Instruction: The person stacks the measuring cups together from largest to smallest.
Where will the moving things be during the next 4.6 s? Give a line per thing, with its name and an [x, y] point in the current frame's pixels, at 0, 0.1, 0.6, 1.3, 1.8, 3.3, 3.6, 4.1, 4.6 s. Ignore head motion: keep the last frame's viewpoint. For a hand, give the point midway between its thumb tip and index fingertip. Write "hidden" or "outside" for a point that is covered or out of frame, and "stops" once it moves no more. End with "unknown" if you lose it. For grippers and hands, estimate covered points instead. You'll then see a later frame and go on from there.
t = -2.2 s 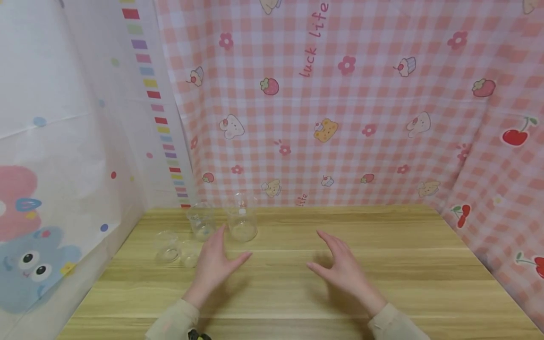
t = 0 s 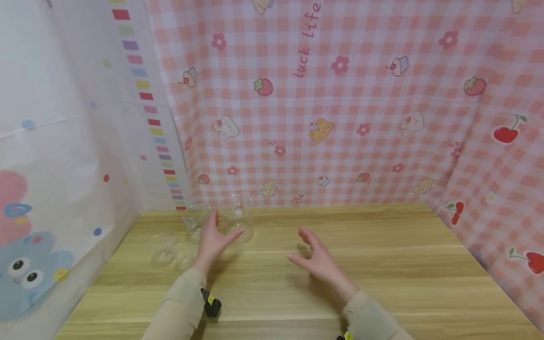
large clear measuring beaker: [238, 216] [238, 216] [238, 216] [238, 216] [239, 218] [268, 240] [271, 241] [276, 243] [282, 244]
left hand: [231, 216] [231, 216] [232, 214] [235, 211] [237, 212] [262, 228] [265, 230] [271, 232] [277, 233]
right hand: [292, 238] [292, 237] [290, 236] [288, 235] [285, 233] [281, 232] [280, 233] [280, 233] [286, 234]

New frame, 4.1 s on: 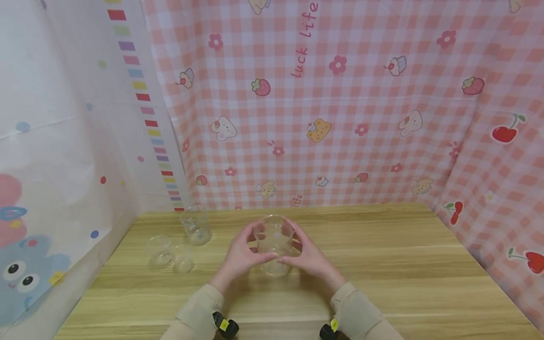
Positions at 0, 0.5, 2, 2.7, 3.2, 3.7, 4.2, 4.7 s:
large clear measuring beaker: [275, 245] [280, 245] [287, 246] stops
left hand: [270, 233] [276, 234] [282, 237] [283, 237] [273, 239] [264, 237] [251, 234] [236, 228]
right hand: [279, 234] [284, 235] [290, 237] stops

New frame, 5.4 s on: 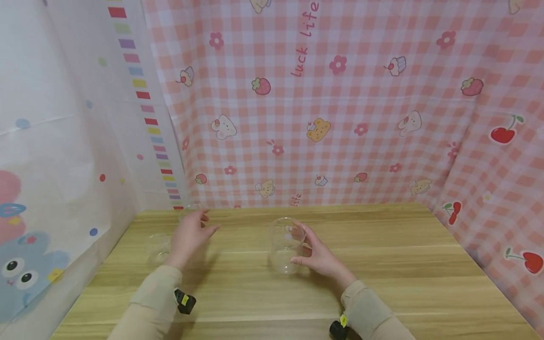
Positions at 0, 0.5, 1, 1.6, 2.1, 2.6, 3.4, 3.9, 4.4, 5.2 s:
medium clear measuring beaker: [194, 218] [194, 218] [194, 218] [194, 218] [197, 223] [197, 223] [205, 226] [218, 228] [225, 229] [238, 229]
left hand: [215, 216] [204, 207] [204, 204] [205, 203] [202, 207] [202, 210] [210, 212] [221, 213] [227, 213] [240, 213]

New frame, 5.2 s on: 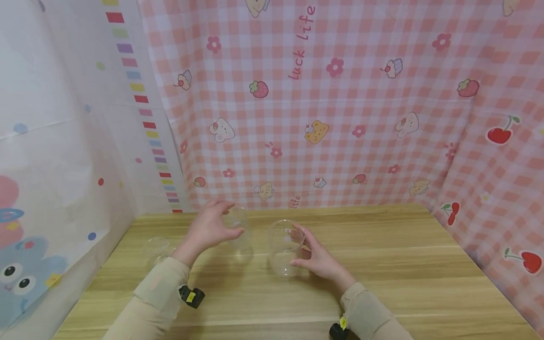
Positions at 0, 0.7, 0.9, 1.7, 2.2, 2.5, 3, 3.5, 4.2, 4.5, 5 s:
medium clear measuring beaker: [236, 231] [237, 224] [237, 223] [239, 215] [250, 209] [259, 208] [270, 211] [278, 217] [281, 228] [284, 233] [287, 239]
left hand: [239, 215] [239, 210] [239, 210] [242, 203] [254, 199] [262, 200] [271, 201] [278, 205] [284, 215] [287, 220] [290, 227]

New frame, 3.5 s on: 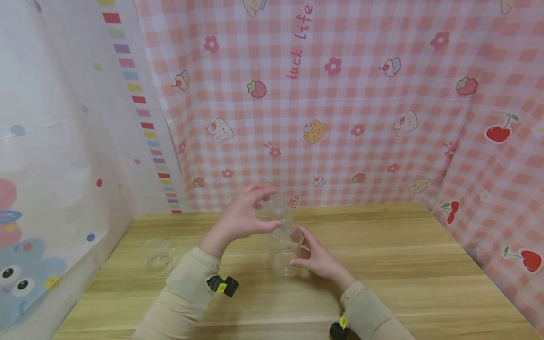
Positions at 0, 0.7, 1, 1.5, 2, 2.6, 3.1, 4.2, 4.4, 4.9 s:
medium clear measuring beaker: [276, 217] [280, 228] [283, 233] [286, 239] [287, 243] [287, 244] stops
left hand: [277, 205] [283, 215] [286, 220] [289, 227] [289, 231] stops

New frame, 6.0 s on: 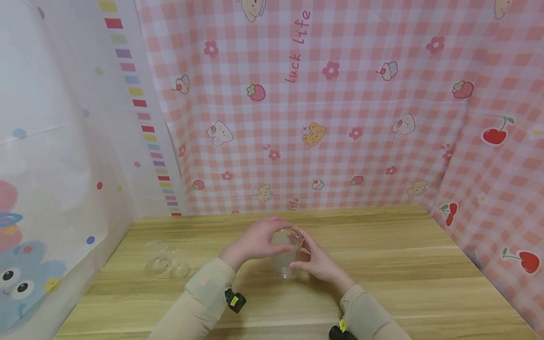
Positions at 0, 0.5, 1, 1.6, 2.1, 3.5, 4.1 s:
left hand: [290, 234] [286, 233] [278, 233] [267, 234] [255, 237] [223, 244] [210, 246]

